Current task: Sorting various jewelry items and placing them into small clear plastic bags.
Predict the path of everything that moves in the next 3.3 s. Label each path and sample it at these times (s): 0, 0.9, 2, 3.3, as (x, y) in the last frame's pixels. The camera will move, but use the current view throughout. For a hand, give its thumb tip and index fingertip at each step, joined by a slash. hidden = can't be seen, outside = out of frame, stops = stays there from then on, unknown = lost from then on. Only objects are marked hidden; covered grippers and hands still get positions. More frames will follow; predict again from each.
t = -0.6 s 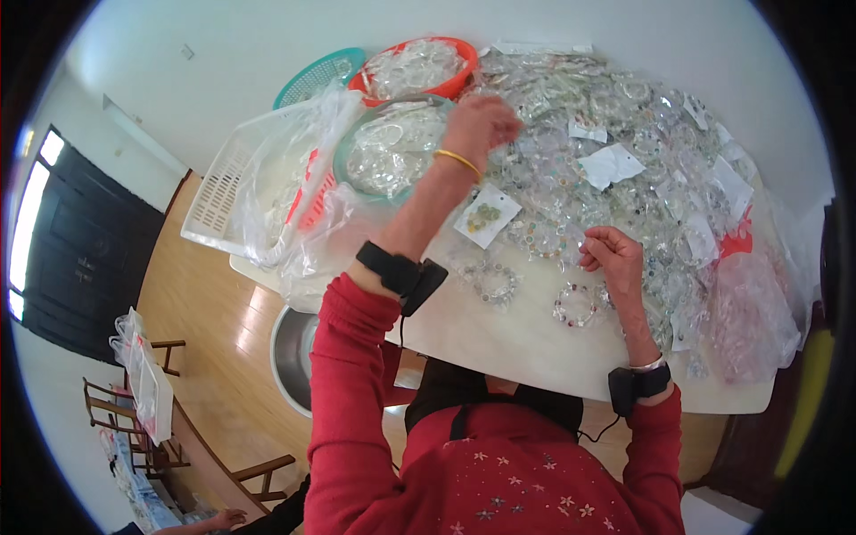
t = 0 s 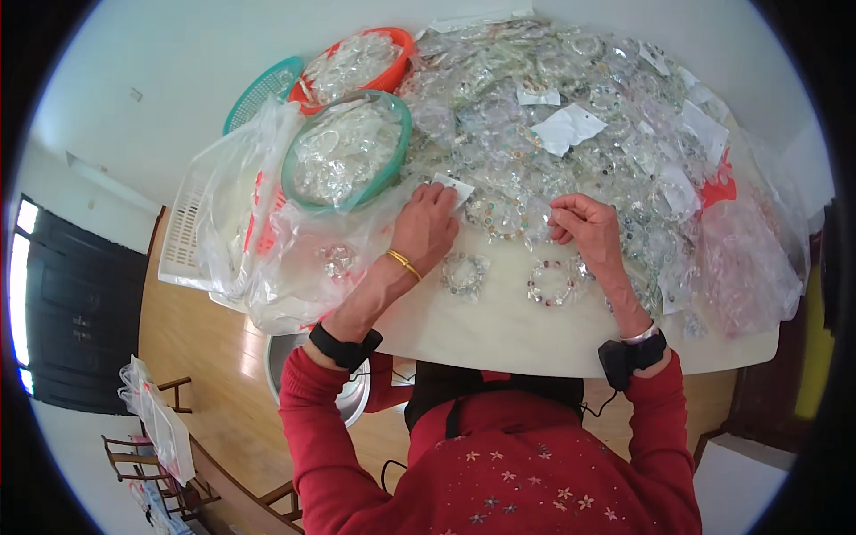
small clear plastic bag with bracelet: hidden hidden (338, 64) (550, 186)
left hand: (461, 227)/(456, 196) (368, 91)/(365, 94) (339, 55)/(343, 57) (521, 180)/(526, 181)
right hand: (558, 211)/(552, 206) (559, 227)/(555, 220) (559, 225)/(555, 219) (572, 200)/(559, 189)

